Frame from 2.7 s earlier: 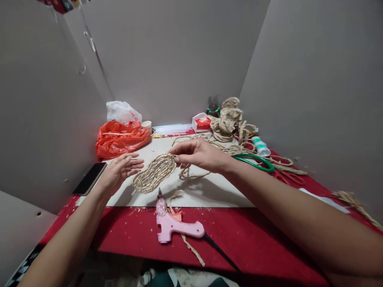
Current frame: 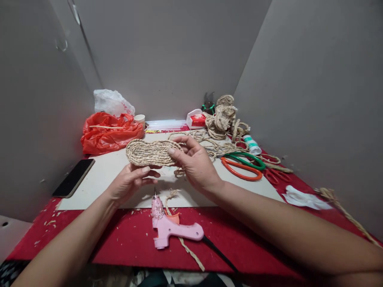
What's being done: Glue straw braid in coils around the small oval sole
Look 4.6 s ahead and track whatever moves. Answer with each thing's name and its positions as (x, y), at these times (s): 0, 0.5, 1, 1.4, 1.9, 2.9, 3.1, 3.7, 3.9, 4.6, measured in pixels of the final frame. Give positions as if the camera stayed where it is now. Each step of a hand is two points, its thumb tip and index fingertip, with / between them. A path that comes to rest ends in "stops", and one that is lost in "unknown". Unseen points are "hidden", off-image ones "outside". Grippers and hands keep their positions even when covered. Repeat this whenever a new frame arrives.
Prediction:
oval coiled straw sole: (153, 152) (132, 158) (117, 155) (118, 155) (120, 156) (134, 161) stops
pink hot glue gun: (169, 228) (169, 228) (169, 228) (165, 227) (229, 180) (187, 176) (188, 174) stops
long straw braid: (207, 146) (189, 147) (185, 151) stops
left hand: (149, 168)/(154, 161) (139, 159)/(140, 155) (124, 155)/(123, 154) (124, 155)/(123, 153) (129, 157)/(128, 157) (142, 164)/(142, 161) (143, 165)/(143, 161) (146, 167)/(146, 164) (146, 167)/(147, 164) (142, 164)/(143, 162)
right hand: (168, 150)/(174, 143) (155, 174)/(156, 156) (172, 184)/(164, 164) (183, 242)/(174, 229) (214, 206)/(183, 169) (173, 186)/(169, 186) (174, 181)/(170, 183) (171, 180)/(161, 166) (171, 178)/(161, 168) (171, 181)/(164, 174)

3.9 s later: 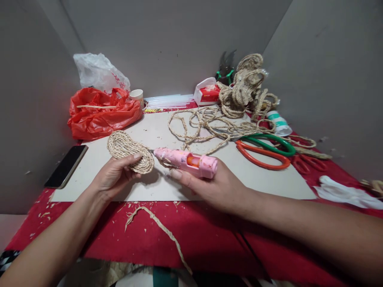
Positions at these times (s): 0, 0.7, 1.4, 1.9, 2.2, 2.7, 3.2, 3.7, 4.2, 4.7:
pink hot glue gun: (190, 163) (192, 166) (193, 168) (193, 170) (193, 171) (192, 172) (192, 175) (191, 177) (189, 180) (186, 182)
left hand: (141, 157)/(142, 153) (136, 154)/(137, 151) (134, 152)/(136, 148) (132, 151)/(134, 148) (131, 150)/(134, 147) (131, 150)/(133, 147) (131, 149)/(132, 147) (132, 150)/(133, 146) (133, 150)/(133, 146) (135, 151)/(136, 147)
right hand: (171, 175)/(158, 160) (172, 179)/(162, 167) (173, 182)/(165, 177) (174, 183)/(168, 182) (173, 185)/(170, 186) (173, 186)/(174, 191) (173, 189)/(172, 189) (174, 191)/(174, 194) (171, 194)/(186, 201) (169, 196)/(182, 203)

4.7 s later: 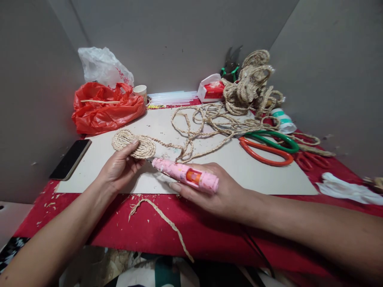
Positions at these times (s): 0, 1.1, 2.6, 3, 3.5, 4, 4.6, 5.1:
oval coiled straw sole: (133, 144) (124, 139) (106, 141) (107, 124) (127, 94) (143, 96) (144, 136) (144, 154)
pink hot glue gun: (190, 175) hidden (174, 196) stops
long straw braid: (194, 134) (194, 134) (190, 125) (203, 124) (224, 116) (239, 111) (234, 112) (212, 117)
left hand: (139, 144)/(140, 141) (128, 140)/(128, 136) (118, 139)/(115, 134) (119, 115)/(114, 112) (143, 83)/(136, 87) (173, 97)/(169, 93) (109, 103)/(113, 118) (105, 120)/(109, 141)

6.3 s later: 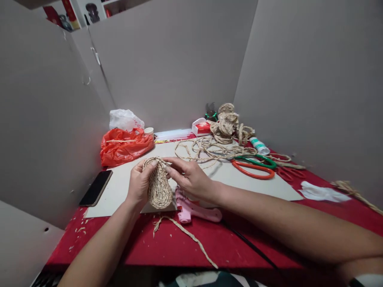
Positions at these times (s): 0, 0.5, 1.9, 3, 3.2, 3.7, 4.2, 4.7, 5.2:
oval coiled straw sole: (158, 183) (158, 185) (159, 181) (164, 159) (166, 159) (165, 159) (161, 162) (167, 166) (171, 169)
left hand: (158, 162)/(157, 163) (157, 163)/(157, 164) (146, 156)/(151, 159) (152, 159)/(156, 161) (159, 163)/(160, 159) (162, 167)/(161, 159) (152, 160)/(153, 159) (158, 164)/(155, 165) (162, 169)/(159, 170)
right hand: (166, 170)/(159, 162) (167, 174)/(157, 167) (163, 178)/(154, 170) (169, 158)/(168, 151) (170, 158)/(168, 151) (168, 161)/(164, 152) (166, 161)/(162, 154) (166, 164)/(163, 160) (167, 165)/(164, 163)

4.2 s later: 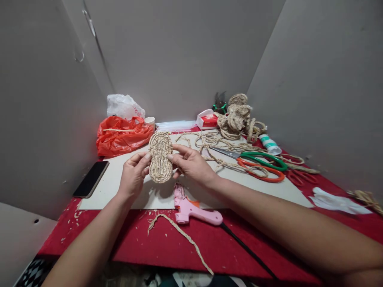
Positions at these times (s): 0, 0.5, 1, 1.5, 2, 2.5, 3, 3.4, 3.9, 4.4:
oval coiled straw sole: (161, 157) (168, 162) (171, 167) (174, 170) (175, 167) (174, 171) (175, 171) (176, 176) (171, 167) (156, 163)
left hand: (150, 155)/(152, 154) (157, 160)/(154, 161) (161, 166)/(157, 166) (163, 169)/(159, 170) (162, 167)/(158, 172) (162, 167)/(158, 169) (165, 169)/(160, 170) (163, 170)/(161, 178) (164, 164)/(167, 159) (154, 157)/(155, 154)
right hand: (166, 157)/(163, 148) (166, 161)/(163, 156) (168, 162)/(164, 160) (169, 167)/(165, 166) (169, 162)/(167, 163) (168, 167)/(166, 167) (169, 170)/(169, 169) (169, 169)/(167, 169) (165, 167)/(164, 162) (165, 166)/(169, 172)

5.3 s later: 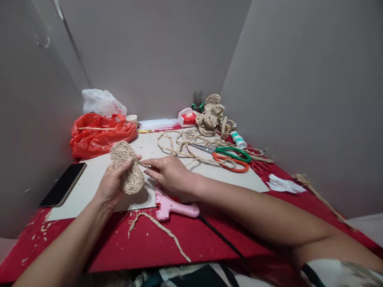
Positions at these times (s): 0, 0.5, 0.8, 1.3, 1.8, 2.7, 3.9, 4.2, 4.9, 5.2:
oval coiled straw sole: (127, 167) (63, 151) (59, 151) (113, 163) (126, 167) (132, 171) (134, 174) (136, 174) (134, 174) (130, 173)
long straw braid: (178, 147) (184, 117) (203, 50) (156, 145) (165, 146) (182, 140) (180, 142) stops
left hand: (132, 158)/(134, 156) (64, 140)/(64, 137) (59, 141)/(56, 137) (121, 157)/(122, 152) (135, 165)/(137, 160) (139, 166)/(139, 164) (140, 166)/(136, 158) (142, 168)/(139, 161) (139, 164)/(138, 158) (135, 162)/(134, 156)
right hand: (149, 170)/(144, 167) (200, 107)/(203, 109) (233, 16)/(243, 43) (169, 129)/(163, 122) (160, 124)/(157, 127) (143, 161)/(140, 158) (139, 161)/(143, 159) (139, 164)/(144, 162) (139, 162)/(143, 159) (138, 169)/(142, 163)

